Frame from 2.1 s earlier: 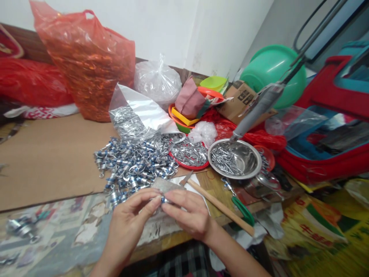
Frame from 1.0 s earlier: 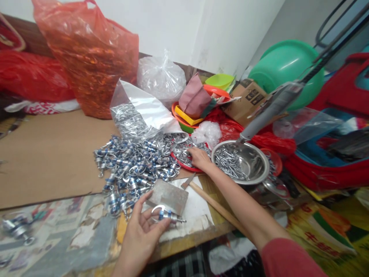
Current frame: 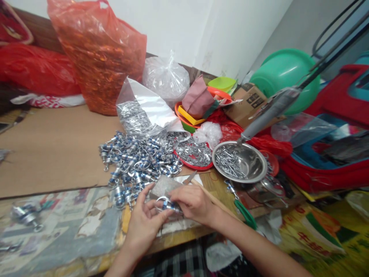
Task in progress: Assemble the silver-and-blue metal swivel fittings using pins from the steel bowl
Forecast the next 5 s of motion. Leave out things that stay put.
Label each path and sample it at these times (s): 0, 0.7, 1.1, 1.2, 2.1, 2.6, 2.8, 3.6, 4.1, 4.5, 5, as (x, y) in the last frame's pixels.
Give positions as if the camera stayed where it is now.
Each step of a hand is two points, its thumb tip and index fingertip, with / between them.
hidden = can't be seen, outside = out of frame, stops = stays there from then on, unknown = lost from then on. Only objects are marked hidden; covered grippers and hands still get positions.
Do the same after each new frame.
small hammer with wooden handle: (216, 201) (216, 201) (210, 197) (212, 196) (200, 198) (213, 198) stops
silver-and-blue swivel fittings, small handful: (167, 204) (167, 204) (170, 206) (170, 206) (171, 205) (173, 205) (171, 203) (174, 205) (181, 208) (177, 206) (173, 204)
left hand: (172, 207)/(154, 185) (173, 206)/(155, 184) (172, 207)/(153, 185) (172, 207)/(153, 185) (173, 206)/(160, 189) (169, 199)/(170, 202) (166, 200)/(167, 197) (170, 207)/(168, 186) (172, 206)/(174, 203) (173, 202)/(173, 203) (175, 205)/(165, 188)
right hand: (175, 199)/(169, 204) (180, 214)/(174, 214) (211, 200)/(208, 194) (212, 201)/(208, 191) (207, 209)/(199, 192) (191, 160)/(188, 157) (191, 155)/(188, 155) (186, 202)/(183, 191) (185, 215)/(186, 202) (188, 217)/(175, 211) (195, 166)/(190, 165)

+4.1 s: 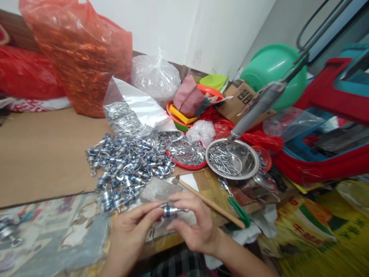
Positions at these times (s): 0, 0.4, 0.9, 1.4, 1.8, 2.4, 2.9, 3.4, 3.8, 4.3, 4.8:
small hammer with wooden handle: (205, 200) (205, 200) (205, 200) (205, 200) (205, 200) (205, 200) (194, 193) (195, 198) (191, 205) (193, 190) (208, 193)
silver-and-blue swivel fittings, small handful: (169, 211) (166, 209) (162, 207) (163, 210) (162, 210) (160, 208) (162, 209) (162, 210) (162, 210) (165, 215) (162, 207)
left hand: (160, 210)/(164, 206) (161, 206)/(162, 206) (164, 208)/(156, 191) (164, 211)/(151, 187) (164, 211)/(150, 185) (164, 212)/(150, 186) (164, 212)/(151, 186) (164, 212)/(150, 186) (165, 212)/(150, 185) (161, 213)/(162, 213) (156, 205)/(157, 199)
right hand: (173, 219)/(173, 205) (177, 220)/(163, 215) (187, 166)/(182, 166) (186, 155)/(184, 154) (163, 205)/(161, 208) (168, 210)/(163, 213) (192, 196)/(186, 188) (202, 202)/(195, 192) (204, 213)/(188, 203) (195, 190)/(191, 189) (186, 154)/(181, 152)

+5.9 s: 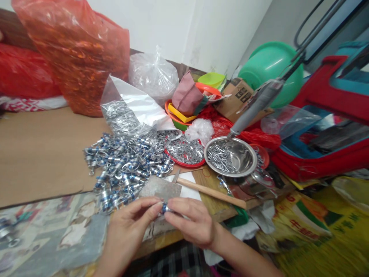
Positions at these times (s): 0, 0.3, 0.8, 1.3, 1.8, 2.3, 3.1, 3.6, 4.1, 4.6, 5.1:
small hammer with wooden handle: (206, 191) (206, 191) (206, 191) (206, 191) (206, 191) (202, 191) (187, 203) (194, 191) (206, 199) stops
silver-and-blue swivel fittings, small handful: (164, 208) (164, 209) (160, 207) (159, 205) (158, 206) (158, 205) (159, 205) (97, 218) outside stops
left hand: (161, 206)/(162, 204) (161, 205)/(162, 202) (165, 207)/(148, 185) (161, 206)/(142, 185) stops
right hand: (177, 224)/(164, 221) (175, 212)/(164, 212) (188, 156)/(186, 152) (186, 157)/(184, 157) (152, 203)/(148, 201) (200, 193)/(198, 188) (203, 207)/(188, 195) (197, 187)/(193, 181) (182, 151)/(181, 150) (191, 152)/(188, 151) (181, 163)/(179, 166)

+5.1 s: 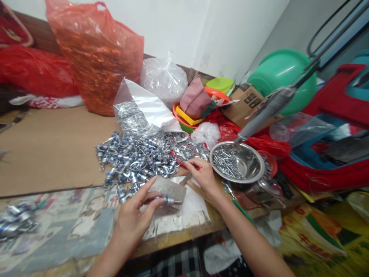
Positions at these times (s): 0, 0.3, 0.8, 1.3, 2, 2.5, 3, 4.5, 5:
silver-and-blue swivel fittings, small handful: (167, 200) (161, 198) (165, 201) (163, 206) (166, 212) (164, 211) (166, 216) (165, 207) (162, 204)
left hand: (162, 199)/(154, 177) (159, 199)/(155, 179) (158, 200)/(160, 198) (160, 204)/(163, 206) (157, 214)/(167, 213) (161, 206)/(162, 208) (165, 206)/(166, 211) (167, 205)/(149, 184) (166, 206)/(157, 189)
right hand: (187, 164)/(185, 168) (165, 197)/(162, 201) (173, 208)/(167, 200) (175, 217)/(166, 215) (180, 222)/(167, 222) (178, 219)/(164, 219) (174, 217)/(166, 215) (168, 197)/(164, 202) (167, 212)/(169, 215)

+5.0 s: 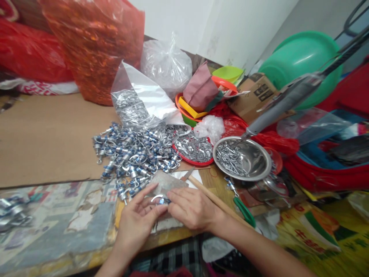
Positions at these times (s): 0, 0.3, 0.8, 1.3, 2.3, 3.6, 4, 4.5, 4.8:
small hammer with wooden handle: (216, 200) (216, 200) (204, 190) (195, 208) (219, 203) stops
silver-and-blue swivel fittings, small handful: (163, 201) (164, 201) (170, 206) (167, 205) (170, 200) (174, 207) (173, 207) (167, 207) (170, 208)
left hand: (167, 203)/(158, 184) (165, 205)/(167, 197) (167, 203)/(169, 199) (169, 203)/(147, 178) (165, 199)/(168, 196) (167, 206)/(173, 203) (169, 210)/(174, 210) (169, 210)/(163, 186) (168, 203)/(155, 181)
right hand: (169, 210)/(171, 213) (168, 214)/(170, 213) (204, 193)/(202, 186) (204, 214)/(186, 199) (195, 152)/(193, 151) (175, 213)/(176, 200) (187, 223)/(175, 219) (177, 202)/(173, 198) (196, 153)/(193, 147)

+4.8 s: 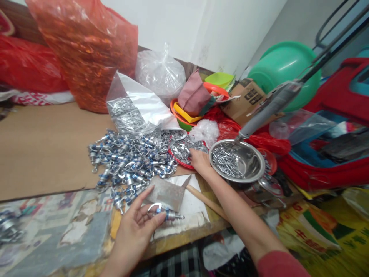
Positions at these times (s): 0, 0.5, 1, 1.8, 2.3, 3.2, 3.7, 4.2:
small hammer with wooden handle: (210, 204) (210, 204) (210, 204) (198, 195) (191, 205) (206, 204) stops
silver-and-blue swivel fittings, small handful: (166, 215) (164, 211) (162, 211) (163, 211) (163, 212) (164, 207) (162, 207) (163, 210)
left hand: (164, 209)/(151, 187) (164, 210)/(148, 186) (165, 211)/(149, 185) (165, 211)/(149, 185) (165, 211)/(147, 185) (160, 206)/(162, 205) (158, 210)/(160, 198) (159, 214)/(165, 209)
right hand: (192, 157)/(189, 151) (184, 167)/(180, 166) (158, 203)/(153, 202) (201, 212)/(191, 192) (196, 215)/(184, 197) (193, 156)/(191, 153) (183, 163)/(181, 162) (166, 211)/(163, 210)

